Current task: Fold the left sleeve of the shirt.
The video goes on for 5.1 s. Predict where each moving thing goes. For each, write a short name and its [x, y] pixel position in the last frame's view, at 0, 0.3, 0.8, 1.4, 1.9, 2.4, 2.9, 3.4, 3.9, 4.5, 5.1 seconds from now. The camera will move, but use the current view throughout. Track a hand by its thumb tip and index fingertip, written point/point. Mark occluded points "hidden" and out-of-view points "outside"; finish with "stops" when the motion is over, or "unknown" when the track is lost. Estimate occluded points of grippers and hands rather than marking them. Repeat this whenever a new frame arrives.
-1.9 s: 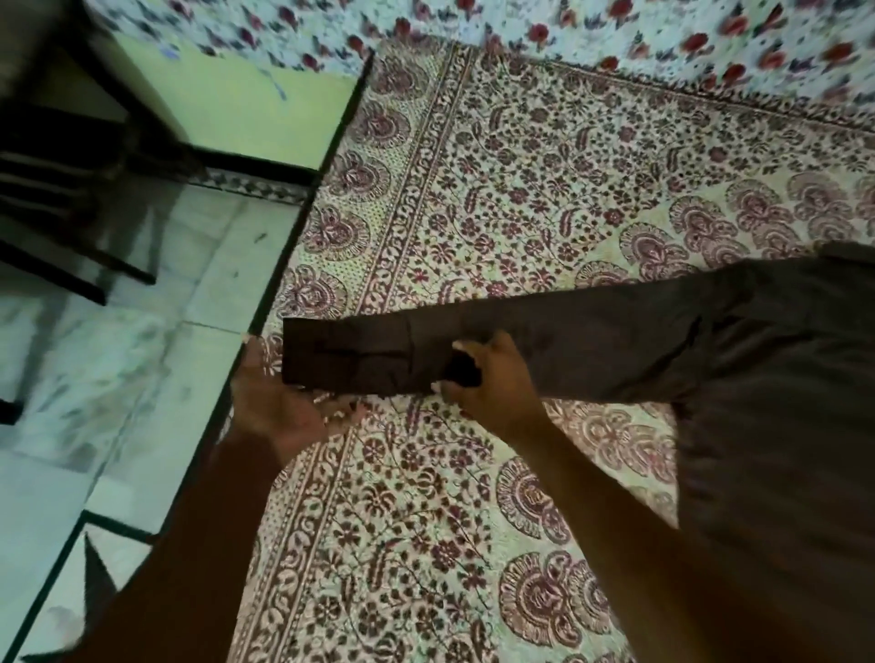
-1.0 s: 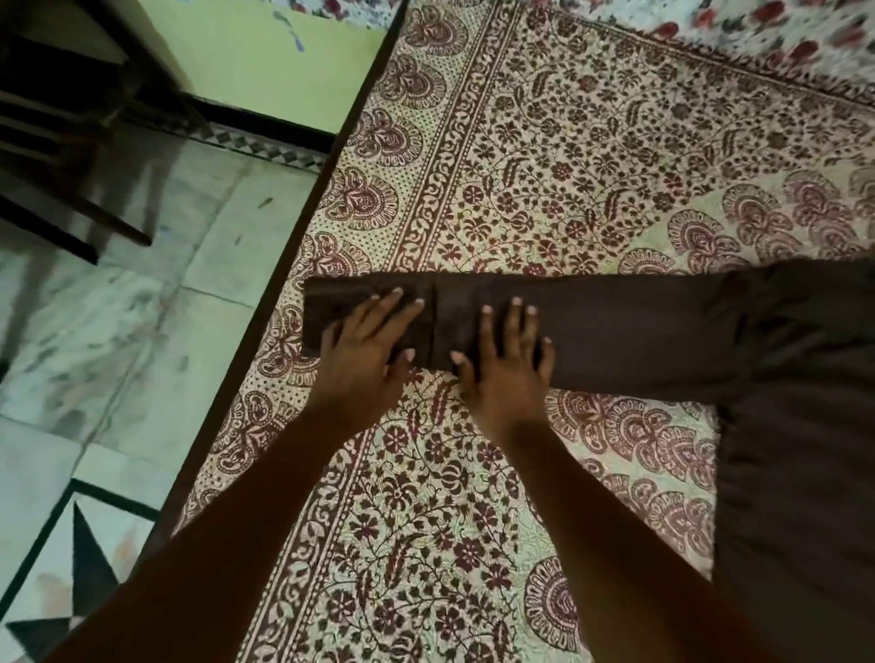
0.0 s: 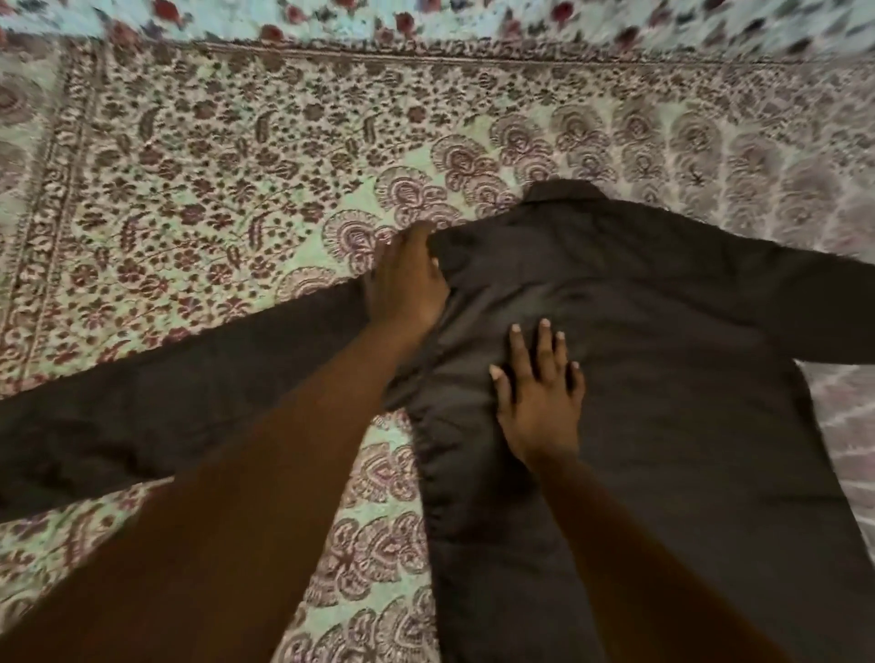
dark brown long-sleeved shirt: [629, 424] [635, 419] [635, 423] [604, 402] [599, 398] [599, 398] [599, 398] [599, 398] [599, 398] [599, 398] [441, 353]
left hand: [432, 263]/[426, 227] [423, 235]/[425, 229] [480, 325]/[468, 277] [299, 302]/[287, 289] [415, 342]/[405, 304] [380, 324]/[347, 273] [279, 354]/[238, 311] [260, 394]/[224, 338] [37, 448]/outside [127, 454]/[103, 398] outside
right hand: [499, 368]/[521, 332] [505, 369]/[526, 333] [512, 368]/[537, 333] [446, 312]/[454, 275] [446, 310]/[455, 273] [449, 309]/[453, 273] [450, 311]/[452, 275] [283, 369]/[287, 322] [193, 388]/[207, 338] [197, 383]/[201, 336] [193, 387]/[195, 339]

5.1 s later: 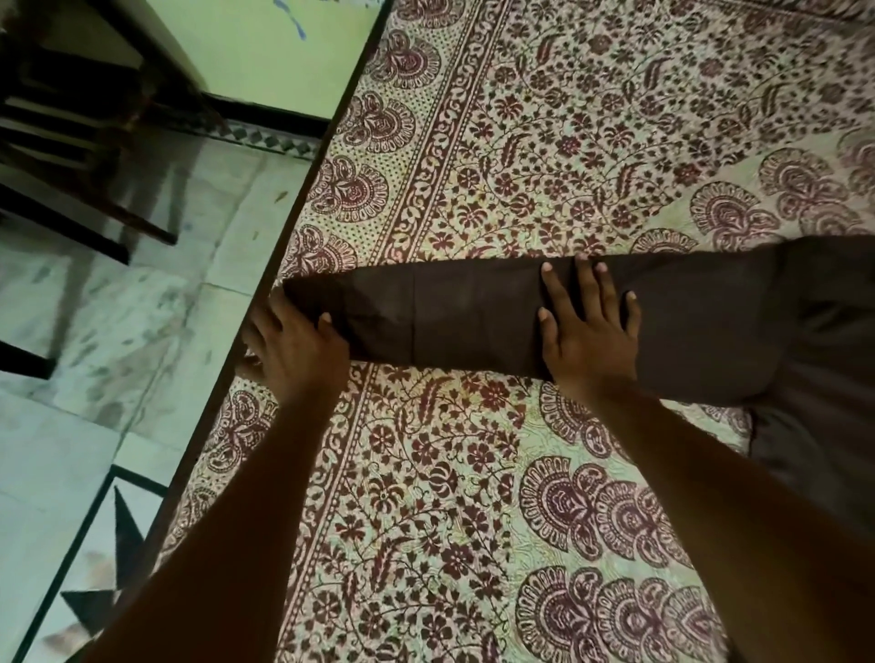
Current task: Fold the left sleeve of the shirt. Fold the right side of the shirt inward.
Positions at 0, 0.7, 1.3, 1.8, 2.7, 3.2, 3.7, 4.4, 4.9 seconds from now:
dark brown long-sleeved shirt: [807, 369] [854, 413] outside outside outside outside outside outside outside
left hand: [324, 322]/[278, 294] [348, 291]/[315, 287] [618, 433]/[612, 355] [853, 424]/[813, 384] outside outside outside outside outside
right hand: [547, 310]/[553, 267] [511, 326]/[510, 309] outside/[849, 430] outside outside outside outside outside outside

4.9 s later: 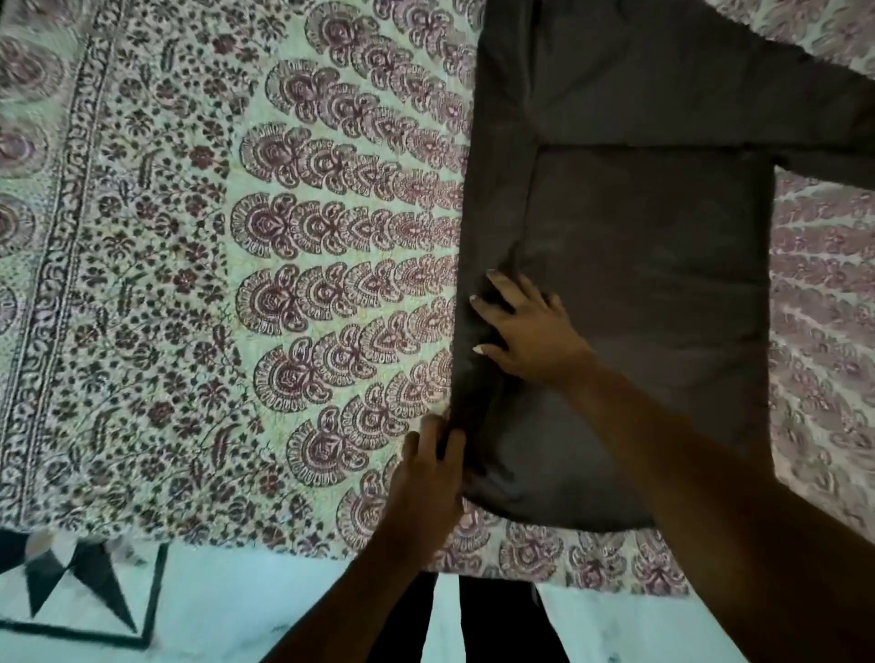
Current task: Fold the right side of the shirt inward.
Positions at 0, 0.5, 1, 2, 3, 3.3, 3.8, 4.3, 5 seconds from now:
dark brown long-sleeved shirt: [622, 232] [618, 246] [624, 254] [607, 244] stops
left hand: [449, 494]/[457, 440] [448, 496]/[445, 462] [460, 498]/[454, 476] [453, 480]/[446, 423] [487, 294]/[484, 249] [481, 256]/[478, 192] [480, 257]/[479, 190] [476, 260]/[475, 188] [476, 253]/[474, 180]
right hand: [479, 346]/[478, 296] [489, 435]/[505, 420] [489, 472]/[496, 450] [498, 443]/[472, 398] [509, 212]/[498, 164] [505, 141]/[496, 101] [499, 124]/[489, 76] [471, 78]/[477, 28] [520, 167]/[515, 122]

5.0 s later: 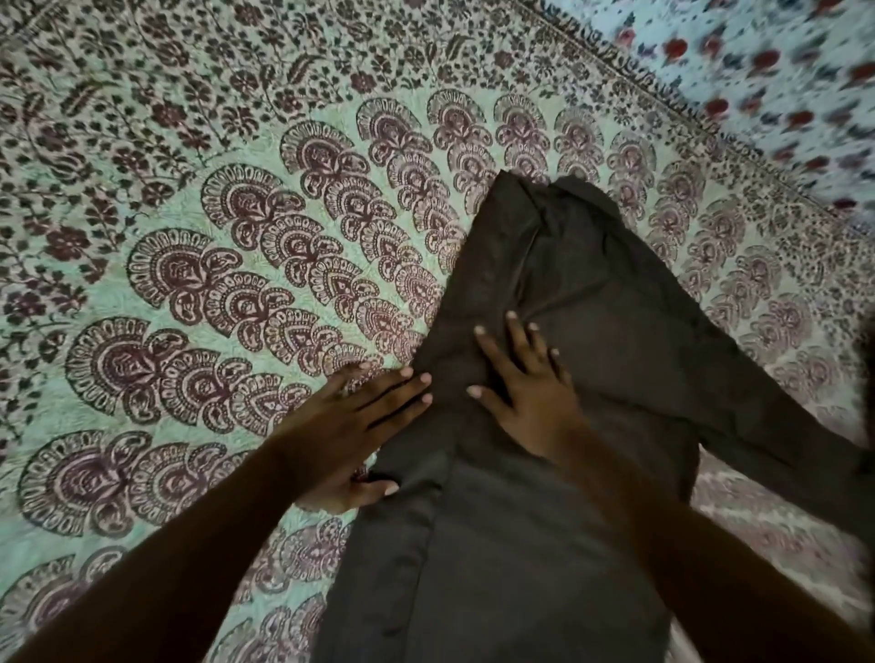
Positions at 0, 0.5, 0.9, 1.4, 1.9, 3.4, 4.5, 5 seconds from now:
dark brown long-sleeved shirt: [533, 472] [533, 472] [533, 472] [533, 472] [533, 472] [534, 432] [517, 456] [518, 438]
left hand: [399, 480]/[423, 388] [358, 660]/[390, 546] outside outside/[522, 652] [631, 520]/[632, 445] [554, 408]/[553, 384] outside/[413, 589] outside/[400, 600]
right hand: [476, 386]/[484, 329] [419, 448]/[428, 391] outside/[386, 652] outside [745, 542]/[742, 518] [599, 548]/[597, 544] outside outside

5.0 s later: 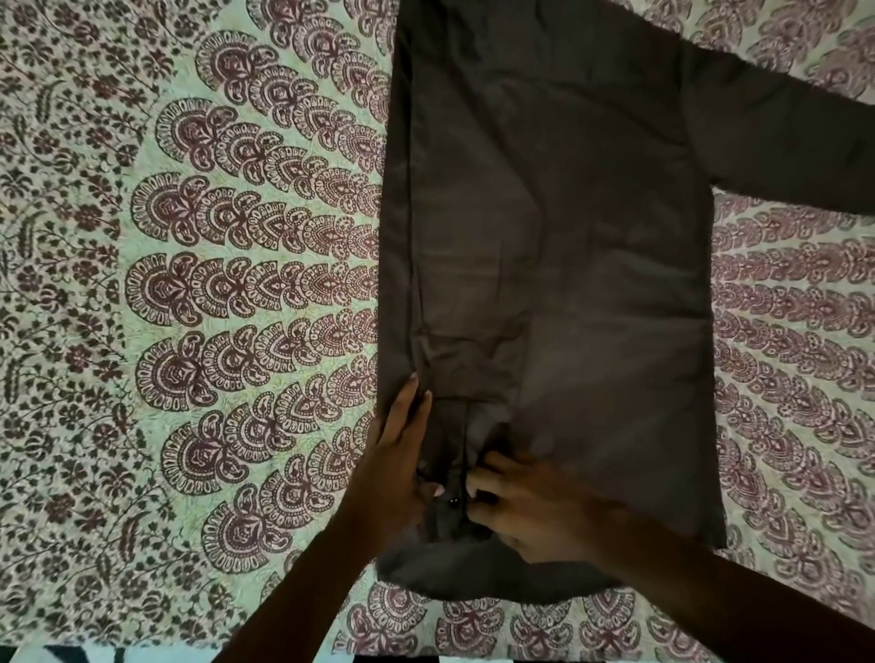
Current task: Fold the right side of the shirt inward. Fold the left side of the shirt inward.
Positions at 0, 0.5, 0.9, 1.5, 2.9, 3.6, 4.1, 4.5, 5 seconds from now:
dark brown long-sleeved shirt: [554, 280] [569, 317] stops
left hand: [445, 490]/[429, 392] [472, 494]/[416, 409] [472, 507]/[416, 401] [451, 464]/[418, 388] [440, 303]/[426, 238] [441, 298]/[423, 233] [466, 388]/[444, 306] [457, 437]/[448, 313] [718, 312]/[701, 255]
right hand: [503, 534]/[481, 511] [456, 455]/[425, 394] [484, 313]/[479, 238] [478, 276]/[456, 225] [411, 142]/[404, 79] [480, 208]/[478, 155] [493, 361]/[491, 312] [490, 464]/[491, 406] [818, 341]/[824, 312]

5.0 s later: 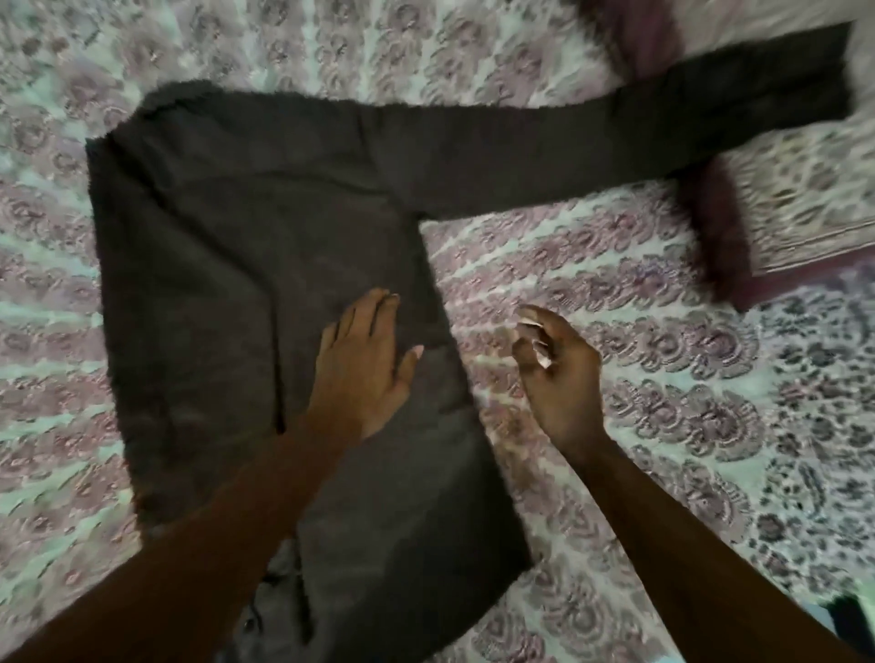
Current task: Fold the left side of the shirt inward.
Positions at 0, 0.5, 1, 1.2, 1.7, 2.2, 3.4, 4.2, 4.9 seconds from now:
dark brown long-sleeved shirt: [287, 328] [382, 202] [363, 231] [295, 280] [323, 340] [309, 329] [289, 349] [269, 362] [268, 356]
left hand: [417, 347]/[393, 297] [564, 243]/[551, 158] [571, 203]/[548, 166] [497, 101]/[526, 161] [181, 238]/[186, 190] outside [169, 328]/[166, 270] [414, 485]/[422, 439] [412, 559]/[408, 508]
right hand: [520, 341]/[521, 311] [784, 115]/[788, 96] [732, 121]/[731, 97] [564, 224]/[541, 200] [356, 207]/[391, 197] [271, 213]/[277, 207] [381, 337]/[390, 305] [442, 567]/[443, 525] [464, 582]/[472, 582]

